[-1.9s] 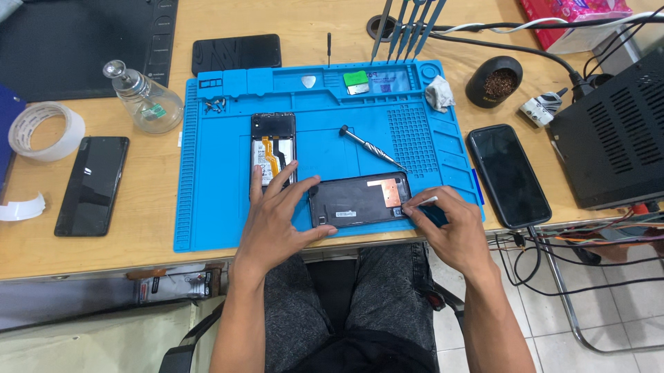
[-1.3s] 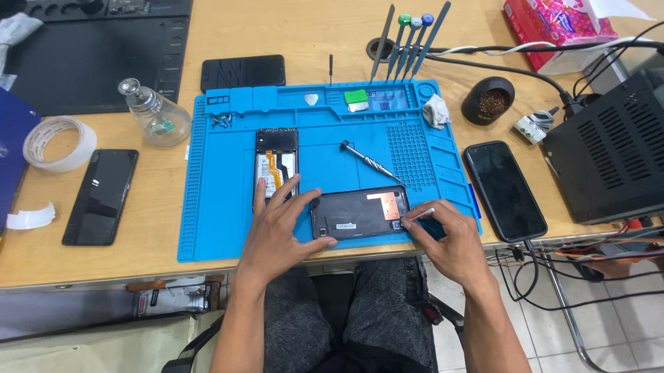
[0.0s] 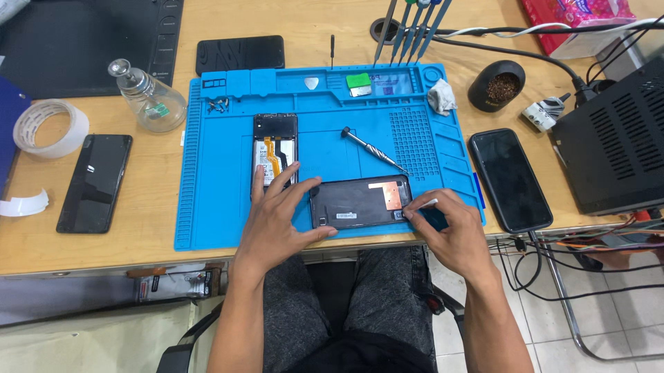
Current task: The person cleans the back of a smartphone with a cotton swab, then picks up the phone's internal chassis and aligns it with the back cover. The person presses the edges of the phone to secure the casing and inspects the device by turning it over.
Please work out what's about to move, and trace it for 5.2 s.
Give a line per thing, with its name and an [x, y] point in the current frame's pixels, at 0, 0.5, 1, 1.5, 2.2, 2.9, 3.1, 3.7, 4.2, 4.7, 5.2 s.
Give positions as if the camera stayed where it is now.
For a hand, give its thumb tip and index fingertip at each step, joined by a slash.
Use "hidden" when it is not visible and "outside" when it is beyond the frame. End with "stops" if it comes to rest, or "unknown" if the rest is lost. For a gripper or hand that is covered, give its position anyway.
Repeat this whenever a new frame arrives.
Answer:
dark phone back cover: [361, 203] [361, 203] [361, 203] [369, 220] [354, 220] [352, 219] [352, 219] [352, 220] [353, 218] [349, 219] [342, 206]
white cotton swab: [420, 207] [424, 207] [433, 200] [458, 210] [430, 216] [422, 217] [422, 215] [421, 216] [435, 208] [436, 204] [445, 200]
left hand: [338, 233]/[321, 182] [338, 234]/[321, 183] [339, 233]/[329, 198] [328, 204]/[334, 204] [311, 183]/[315, 175] [307, 186]/[311, 177] [307, 187]/[311, 178] [308, 187]/[312, 179] [305, 188]/[311, 178] [309, 189]/[302, 182] [325, 204]/[300, 204]
right hand: [409, 211]/[407, 205] [407, 213]/[410, 208] [413, 206]/[421, 200] [433, 208]/[447, 207] [408, 216]/[416, 214] [400, 215]/[409, 214] [400, 213]/[408, 213] [399, 211]/[405, 213] [413, 206]/[424, 205] [415, 200]/[420, 199] [427, 195]/[431, 193]

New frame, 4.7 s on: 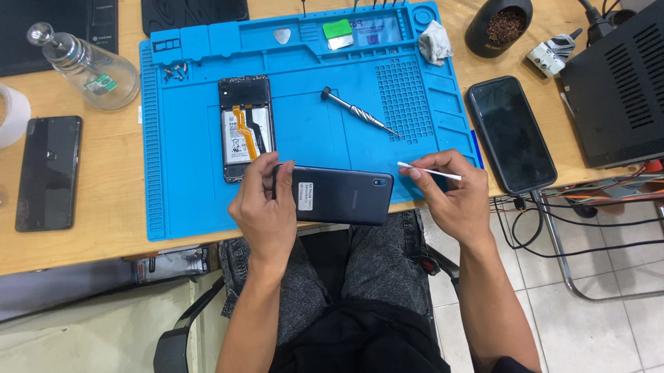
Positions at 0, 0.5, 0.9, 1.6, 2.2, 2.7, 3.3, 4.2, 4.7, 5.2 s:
dark phone back cover: [333, 195] [324, 182] [346, 193] [349, 190] [222, 148] [184, 151] [194, 166] [212, 161] [196, 131] [285, 44]
white cotton swab: [430, 171] [439, 165] [444, 161] [436, 165] [431, 158] [367, 60] [483, 74] [489, 105] stops
left hand: [286, 164]/[277, 157] [305, 181]/[277, 182] [336, 229]/[327, 230] [343, 227]/[324, 189] [242, 186]/[198, 170] [199, 183]/[165, 169] [216, 202]/[166, 194] [231, 197]/[185, 182] [212, 182]/[169, 157] outside/[213, 201]
right hand: [406, 167]/[412, 166] [419, 161]/[423, 158] [422, 159]/[425, 155] [415, 163]/[419, 157] [412, 164]/[417, 166] [355, 83]/[352, 74] [484, 88]/[488, 87] [489, 111]/[493, 110] [254, 202]/[248, 84] outside

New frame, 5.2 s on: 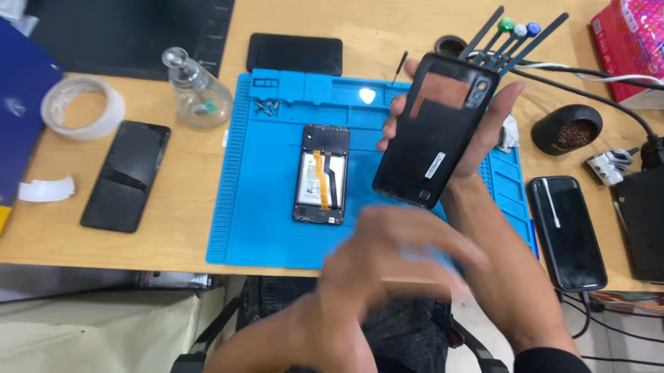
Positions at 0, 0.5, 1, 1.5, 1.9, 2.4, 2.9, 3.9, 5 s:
dark phone back cover: [436, 132] [449, 130] [465, 122] [472, 119] [479, 118] [497, 105] [451, 112] [427, 126] [404, 137]
phone chassis with exposed battery: [323, 174] [323, 174] [323, 174] [323, 174] [346, 166] [364, 90] [379, 103] [384, 120] [398, 136]
left hand: [359, 364]/[461, 294] outside/[508, 276] [367, 138]/[344, 124] [366, 172]/[316, 124] [378, 172]/[334, 129] [376, 75]/[370, 63] [353, 48]/[418, 69] [383, 73]/[394, 48] [403, 88]/[418, 64]
right hand: [521, 96]/[405, 68] [522, 91]/[411, 74] [544, 87]/[432, 63] [549, 79]/[439, 59] [555, 77]/[446, 57] [581, 58]/[469, 46] [511, 56]/[439, 45] [461, 76]/[429, 63] [413, 104]/[416, 72]

